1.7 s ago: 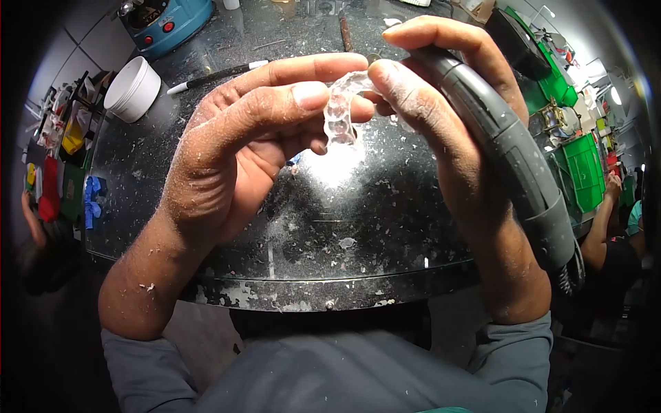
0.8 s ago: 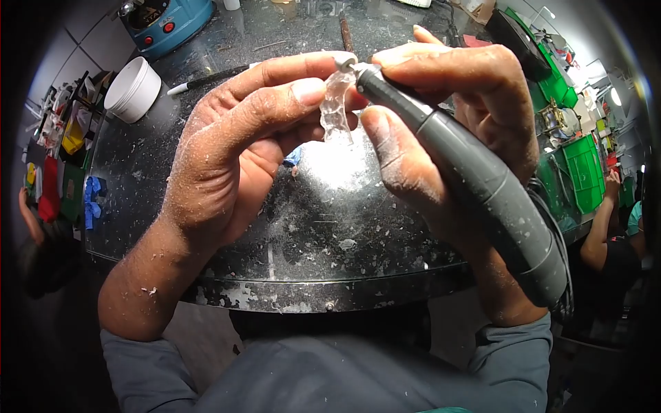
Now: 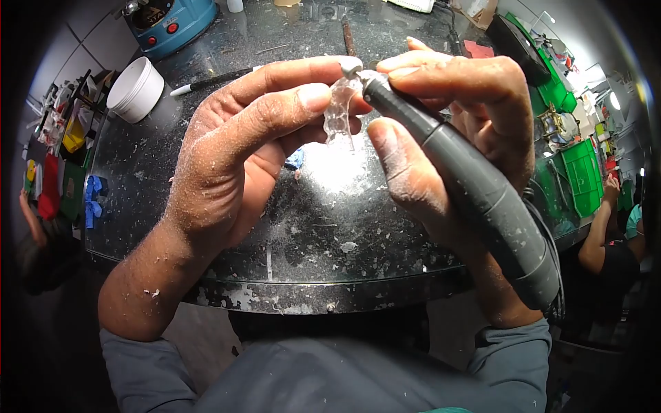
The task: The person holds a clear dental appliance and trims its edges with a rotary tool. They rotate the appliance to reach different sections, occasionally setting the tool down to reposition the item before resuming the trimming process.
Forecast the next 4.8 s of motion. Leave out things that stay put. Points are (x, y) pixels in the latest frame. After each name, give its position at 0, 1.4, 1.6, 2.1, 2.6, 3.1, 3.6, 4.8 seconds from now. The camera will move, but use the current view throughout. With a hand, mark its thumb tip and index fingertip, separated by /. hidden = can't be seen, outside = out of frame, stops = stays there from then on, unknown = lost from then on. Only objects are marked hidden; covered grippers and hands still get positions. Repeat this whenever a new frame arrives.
clear dental appliance: (341, 101) (324, 78) (339, 76) (357, 83) (364, 80) (367, 79) (361, 66) hidden
dark gray rotary handpiece: (467, 173) (488, 178) (508, 157) (528, 156) (530, 154) (534, 152) (536, 102) (491, 263)
white-tipped polishing bit: (353, 68) hidden hidden hidden hidden hidden (435, 38) (589, 152)
left hand: (296, 90)/(336, 64) (312, 108)/(330, 47) (303, 98)/(322, 51) (322, 106)/(330, 64) (318, 113)/(323, 72) (313, 121)/(324, 80) (316, 102)/(321, 62) (472, 325)/(444, 323)
right hand: (381, 125)/(413, 73) (366, 127)/(392, 55) (379, 107)/(410, 24) (395, 103)/(420, 27) (389, 96)/(412, 24) (397, 109)/(424, 28) (475, 42)/(451, 29) (557, 269)/(390, 248)

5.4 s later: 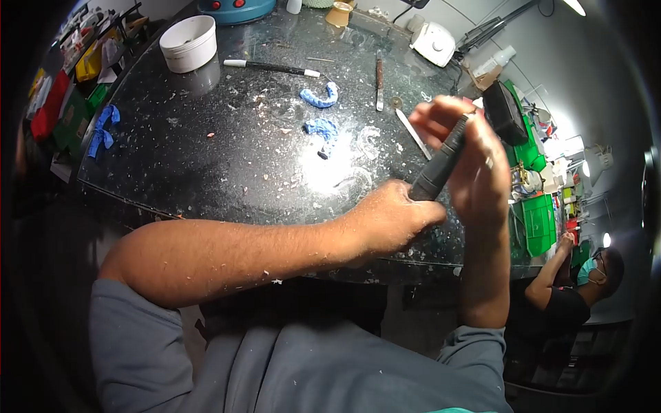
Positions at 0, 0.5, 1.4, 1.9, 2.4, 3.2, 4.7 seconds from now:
clear dental appliance: (362, 176) (362, 176) hidden hidden hidden (373, 157) (401, 111)
dark gray rotary handpiece: (439, 168) (437, 166) (441, 145) (445, 141) (474, 280) (487, 81) (517, 173)
white-tipped polishing bit: (404, 85) (342, 58) (348, 65) stops
dark tapered grinding bur: hidden hidden (472, 91) (511, 218) (510, 340) hidden hidden
left hand: (444, 210)/(423, 222) (452, 203)/(425, 222) (443, 161)/(432, 184) (447, 163)/(433, 181) (442, 256)/(454, 238) (375, 167)/(382, 153) (359, 108)/(379, 95)
right hand: (478, 114)/(441, 101) (335, 59)/(340, 47) (492, 70)/(479, 50) (489, 85)/(476, 66) (549, 252)/(469, 264) (465, 50)/(465, 49) (487, 128)/(469, 103)

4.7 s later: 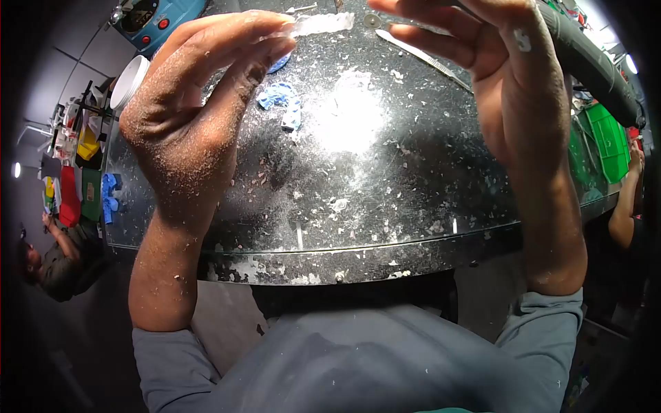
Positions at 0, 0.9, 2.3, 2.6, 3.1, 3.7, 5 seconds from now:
clear dental appliance: (320, 24) (327, 40) (334, 49) (334, 51) (336, 48) (335, 44) (341, 49)
dark gray rotary handpiece: (584, 57) (535, 52) (539, 63) (539, 65) (539, 66) (542, 61) (535, 62)
dark tapered grinding bur: hidden (377, 27) (379, 39) (383, 41) (376, 40) (388, 27) (378, 39)
left hand: (259, 58)/(265, 24) (280, 61)/(291, 27) (291, 75)/(305, 46) (295, 76)/(307, 45) (297, 77)/(303, 47) (302, 71)/(308, 42) (307, 77)/(314, 50)
right hand: outside outside/(417, 5) (433, 3)/(424, 17) (431, 3)/(422, 17) (429, 8)/(419, 25) outside/(419, 12) (391, 5)/(382, 7)

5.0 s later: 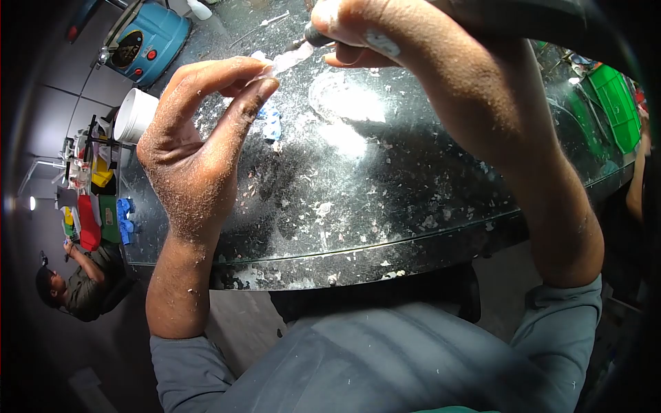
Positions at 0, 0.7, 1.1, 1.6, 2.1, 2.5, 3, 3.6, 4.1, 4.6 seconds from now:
clear dental appliance: (290, 58) (290, 69) (295, 60) (288, 72) (282, 47) (274, 45) (275, 57) (275, 50) (282, 58) (283, 58)
dark gray rotary handpiece: (485, 14) (487, 49) (469, 10) (465, 13) outside outside outside (503, 1) (493, 8) (490, 11)
dark tapered grinding bur: (293, 45) hidden hidden hidden hidden (279, 22) (281, 39) (286, 25) (285, 43) (283, 43)
left hand: (264, 92)/(261, 66) (276, 96)/(270, 67) (261, 95)/(254, 68) (264, 99)/(256, 69) (247, 88)/(236, 58) (238, 84)/(229, 56) (244, 87)/(237, 62) (249, 87)/(241, 61) (261, 92)/(254, 66) (262, 94)/(255, 69)
right hand: (292, 8)/(293, 10) (291, 43)/outside (337, 33)/outside (315, 55)/(277, 3) outside outside outside outside/(309, 4) outside outside

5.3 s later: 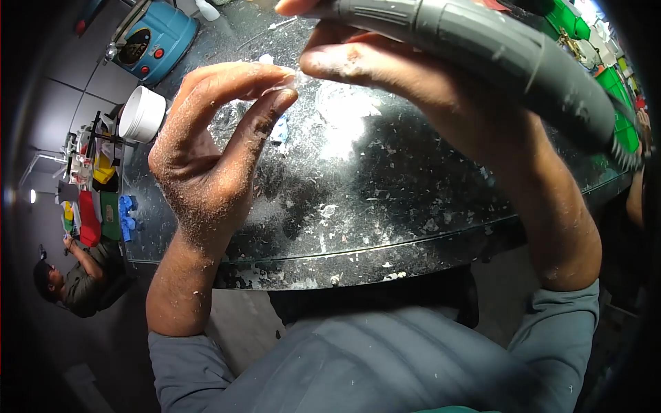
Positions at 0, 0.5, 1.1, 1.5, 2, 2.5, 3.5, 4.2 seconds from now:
clear dental appliance: (301, 78) (306, 58) (309, 65) (308, 76) (291, 51) (290, 54) (295, 60) (298, 63)
dark gray rotary handpiece: (480, 46) (503, 23) (514, 22) (477, 21) (513, 9) (507, 14) (502, 21) (493, 25)
dark tapered grinding bur: hidden hidden hidden (296, 28) (297, 4) (307, 32) (301, 44) (300, 50)
left hand: (285, 100)/(280, 73) (269, 102)/(258, 65) (269, 101)/(258, 62) (281, 100)/(276, 72) (260, 87)/(251, 59) (263, 90)/(257, 64) (272, 92)/(267, 66) (281, 97)/(275, 69)
right hand: (297, 46)/outside (333, 1)/outside (394, 24)/outside (310, 77)/(280, 22) outside (325, 4)/outside outside outside

